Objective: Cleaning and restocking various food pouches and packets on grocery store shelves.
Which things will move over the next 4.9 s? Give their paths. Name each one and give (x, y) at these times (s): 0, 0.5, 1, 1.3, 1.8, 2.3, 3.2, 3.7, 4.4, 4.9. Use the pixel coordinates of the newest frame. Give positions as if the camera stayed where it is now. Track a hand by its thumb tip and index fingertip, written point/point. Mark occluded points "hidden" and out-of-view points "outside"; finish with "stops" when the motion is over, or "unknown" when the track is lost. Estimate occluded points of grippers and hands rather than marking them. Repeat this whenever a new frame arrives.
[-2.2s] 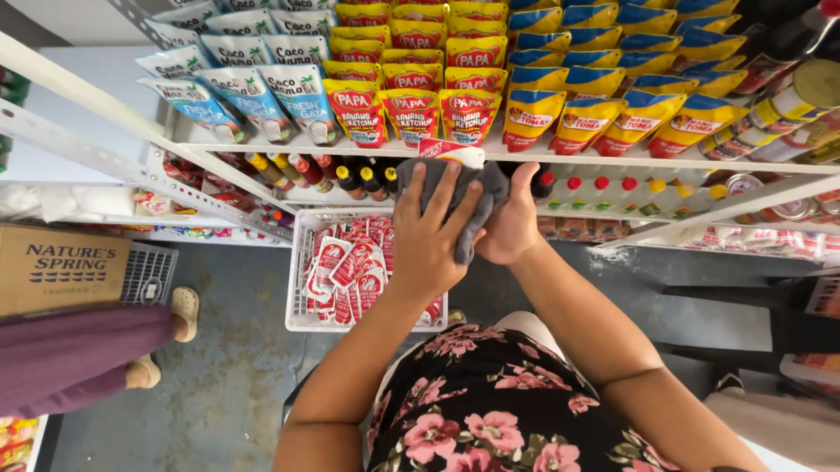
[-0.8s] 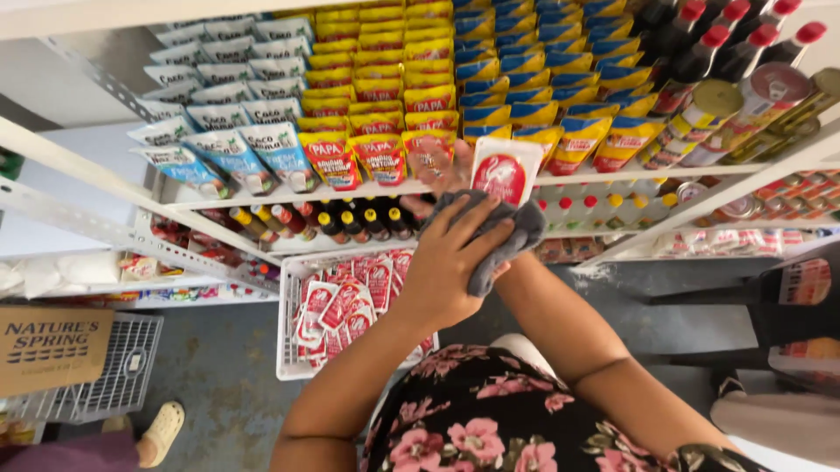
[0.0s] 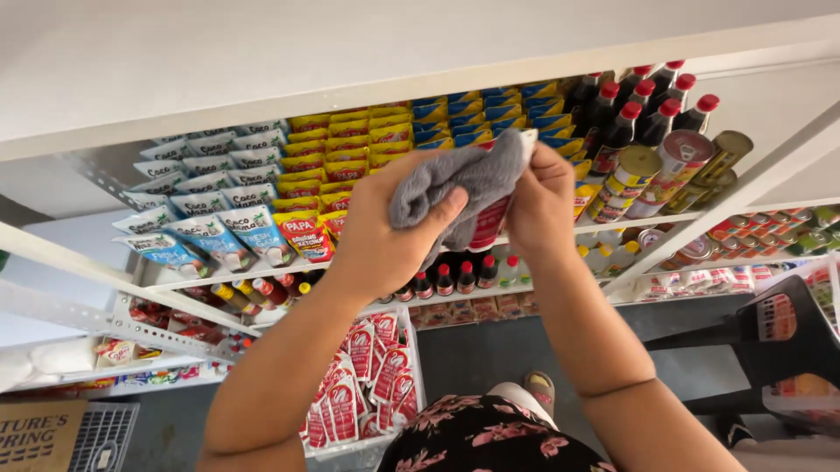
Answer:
gray cleaning cloth: (459, 187) outside outside outside outside outside outside (677, 78) (321, 366) (369, 397)
red and white soy sauce pouch: (499, 203) (765, 25) outside outside outside outside outside outside hidden hidden
left hand: (466, 189)/(467, 152) outside outside outside outside outside outside (700, 79)/(673, 67) (329, 362)/(317, 350) (375, 388)/(365, 388)
right hand: (512, 149)/(501, 146) (668, 92)/(713, 29) outside outside outside outside outside (712, 54)/(692, 39) (400, 332)/(386, 323) (404, 353)/(403, 348)

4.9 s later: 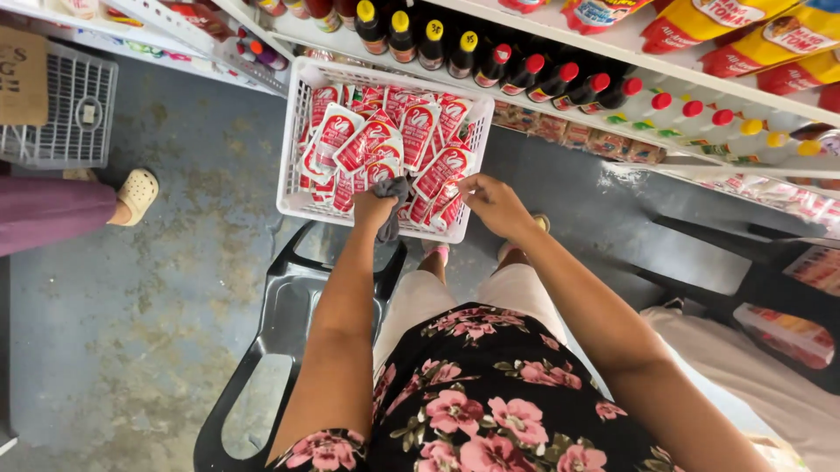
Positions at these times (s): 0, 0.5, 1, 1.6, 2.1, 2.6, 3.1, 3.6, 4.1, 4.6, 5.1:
gray cleaning cloth: (390, 203) (427, 205) (453, 138) (535, 197) (495, 248) (691, 253) (513, 200) (643, 109) outside hidden hidden
red and white soy sauce pouch: (441, 172) (425, 164) (480, 150) (550, 105) (657, 182) (647, 106) (624, 70) (653, 91) (828, 30) outside hidden
left hand: (399, 198)/(387, 191) (429, 196)/(427, 187) (459, 156)/(444, 109) (544, 228)/(571, 191) (503, 262)/(506, 223) (668, 298)/(755, 265) (510, 220)/(526, 183) (681, 86)/(703, 17) outside unknown
right hand: (463, 197)/(462, 188) (463, 171)/(454, 164) (523, 127)/(484, 95) (662, 114)/(554, 70) (739, 152)/(710, 184) (646, 69)/(608, 61) (798, 43)/(737, 51) (811, 33)/(737, 63) (794, 138)/outside outside unknown

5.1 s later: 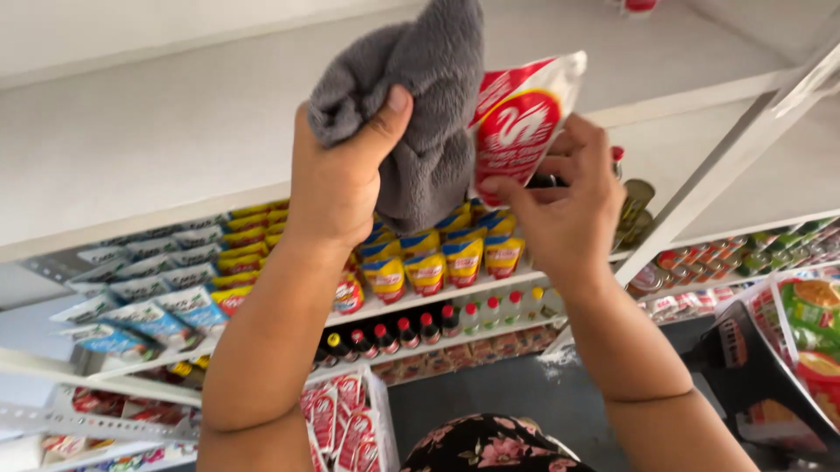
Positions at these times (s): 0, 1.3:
gray cleaning cloth: (413, 115) outside
red and white soy sauce pouch: (520, 128) outside
left hand: (407, 92)/(412, 46) outside
right hand: (488, 177)/(555, 119) outside

